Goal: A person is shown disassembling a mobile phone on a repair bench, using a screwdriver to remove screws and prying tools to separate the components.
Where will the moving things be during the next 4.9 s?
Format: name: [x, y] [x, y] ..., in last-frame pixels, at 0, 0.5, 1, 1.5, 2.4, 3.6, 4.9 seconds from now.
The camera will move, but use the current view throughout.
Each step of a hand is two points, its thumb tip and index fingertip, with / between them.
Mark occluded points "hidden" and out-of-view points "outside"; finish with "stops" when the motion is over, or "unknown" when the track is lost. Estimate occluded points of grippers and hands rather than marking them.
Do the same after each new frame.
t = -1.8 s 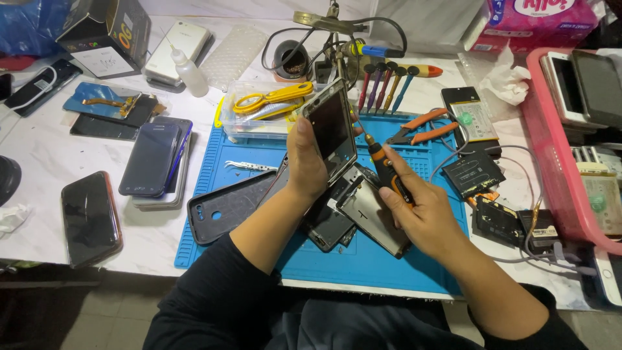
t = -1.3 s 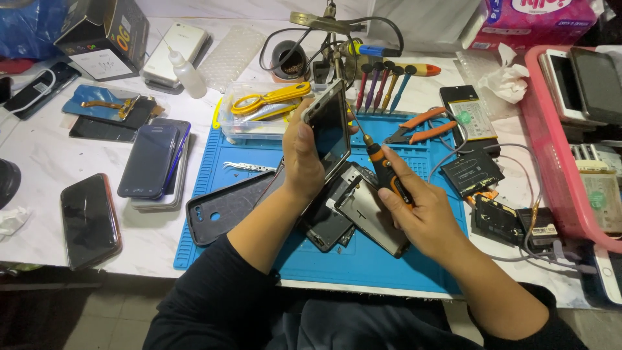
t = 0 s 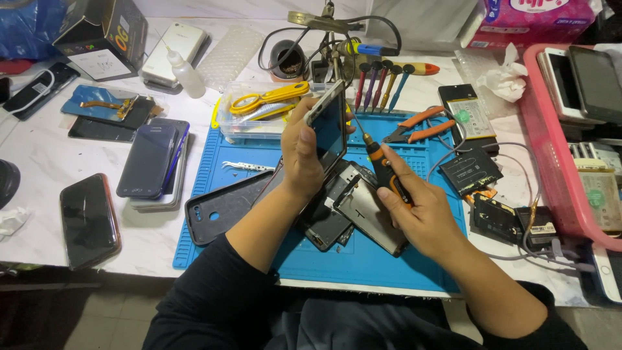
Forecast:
silver phone frame with black center: [328, 128] [330, 127] [335, 124] [331, 119] [353, 126] [300, 119] [311, 128]
orange and black electric rotary tool: [387, 175] [388, 174] [390, 173] [387, 177] [405, 165] [357, 210] [360, 208]
left hand: [299, 129]/[338, 108] [304, 130]/[342, 111] [320, 139]/[347, 102] [315, 137]/[337, 92] [339, 145]/[363, 110] [252, 88]/[329, 73] [271, 106]/[340, 83]
right hand: [385, 190]/[383, 148] [386, 189]/[383, 143] [392, 188]/[389, 146] [385, 190]/[381, 148] [402, 183]/[407, 139] [358, 228]/[346, 187] [361, 226]/[349, 184]

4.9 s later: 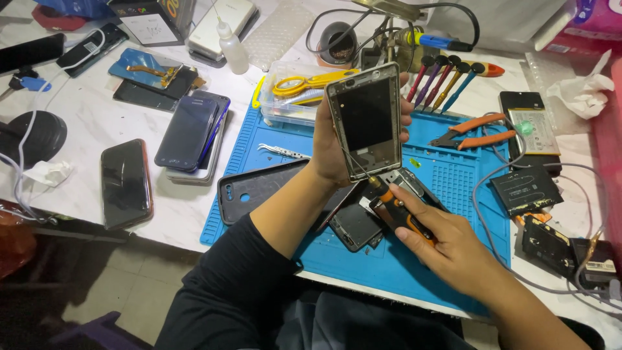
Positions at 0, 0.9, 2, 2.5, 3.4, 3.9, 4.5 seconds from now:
silver phone frame with black center: [366, 122] [393, 139] [369, 117] [358, 106] [332, 93] [339, 101] [370, 121]
orange and black electric rotary tool: [401, 214] [420, 210] [411, 215] [408, 218] [410, 216] [426, 207] [418, 219]
left hand: [329, 93]/[406, 76] [362, 113]/[422, 114] [336, 89]/[403, 76] [311, 86]/[387, 61] [276, 74]/[358, 43] [288, 73]/[372, 67] [346, 76]/[405, 100]
right hand: [401, 233]/[393, 187] [415, 228]/[415, 179] [408, 232]/[398, 184] [406, 234]/[391, 187] [408, 230]/[395, 185] [422, 225]/[410, 178] [419, 234]/[398, 193]

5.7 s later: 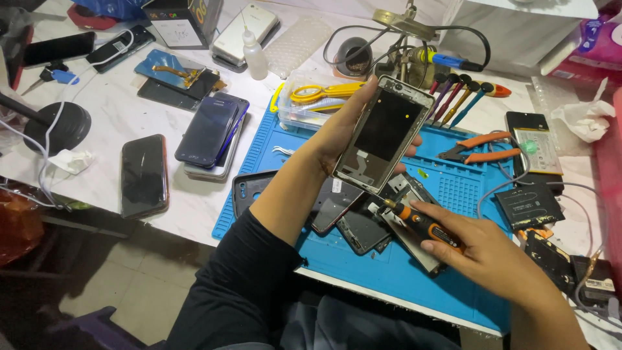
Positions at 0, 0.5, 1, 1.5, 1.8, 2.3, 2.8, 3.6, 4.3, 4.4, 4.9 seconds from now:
silver phone frame with black center: [385, 134] [385, 141] [388, 141] [394, 145] [397, 148] [400, 153] [398, 149] [396, 147] [393, 145] stops
left hand: [374, 79]/[419, 122] [382, 87]/[420, 130] [386, 91]/[420, 132] [393, 95]/[425, 137] [399, 98]/[428, 140] [403, 103]/[434, 140] [400, 98]/[433, 142] [397, 97]/[428, 142] [394, 94]/[426, 137] stops

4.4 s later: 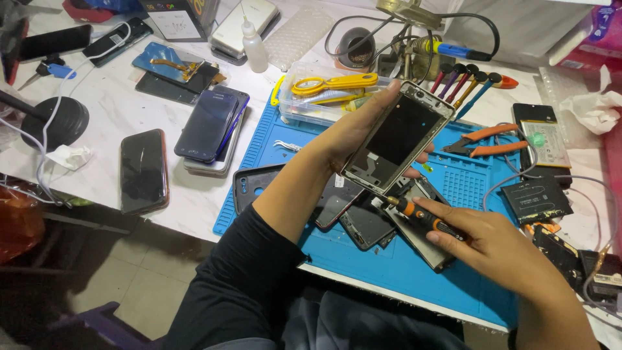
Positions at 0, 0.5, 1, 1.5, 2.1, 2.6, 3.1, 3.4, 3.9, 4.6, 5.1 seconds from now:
silver phone frame with black center: [398, 137] [397, 137] [393, 136] [392, 136] [394, 138] [392, 137] [391, 136] [388, 136] [385, 130] stops
left hand: [396, 86]/[434, 125] [396, 84]/[432, 128] [393, 83]/[429, 128] [395, 85]/[429, 126] [397, 86]/[429, 130] [394, 84]/[429, 127] [394, 82]/[427, 128] [393, 81]/[426, 127] [385, 75]/[418, 123] stops

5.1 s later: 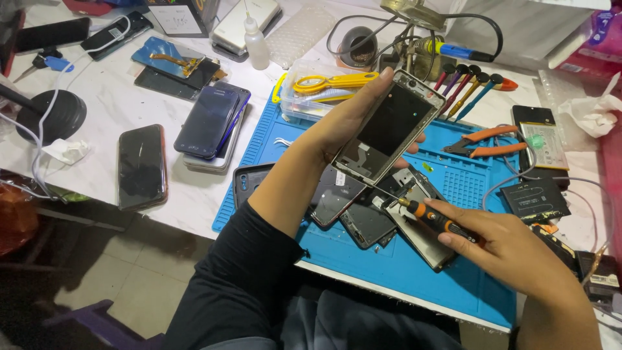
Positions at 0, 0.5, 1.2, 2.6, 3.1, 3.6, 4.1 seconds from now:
silver phone frame with black center: [389, 127] [389, 128] [389, 131] [386, 113] [381, 103] [381, 103] [283, 55]
orange and black electric rotary tool: [445, 224] [445, 223] [446, 223] [460, 212] [557, 162] outside [617, 157]
left hand: [395, 73]/[422, 118] [393, 72]/[423, 118] [396, 77]/[421, 120] [379, 62]/[418, 97] [364, 50]/[409, 77] [366, 50]/[411, 77] [234, 43]/[283, 11]
right hand: [444, 237]/[425, 200] [444, 237]/[424, 199] [444, 236]/[427, 197] [456, 225]/[446, 184] [545, 215]/[566, 140] [593, 213]/outside [568, 205]/outside

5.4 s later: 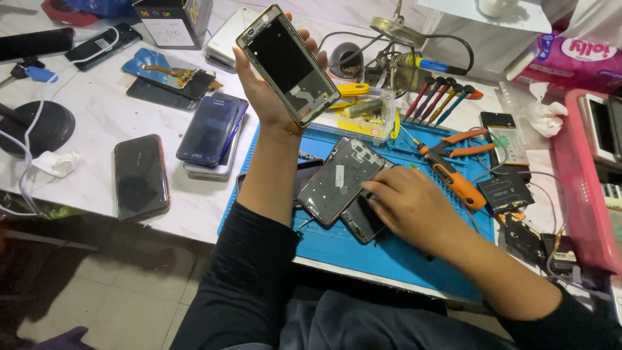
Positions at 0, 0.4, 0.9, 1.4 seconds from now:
silver phone frame with black center: [288, 66] [298, 71] [309, 86] [333, 123]
curved metal tweezers: [309, 157] [339, 139] [401, 102] [489, 152]
left hand: [235, 49]/[289, 20] [244, 49]/[309, 21] [266, 54]/[332, 39] [348, 87]/[348, 83]
right hand: [371, 200]/[366, 186] [290, 145]/[305, 149] [390, 116]/[397, 117] [486, 149]/[481, 151]

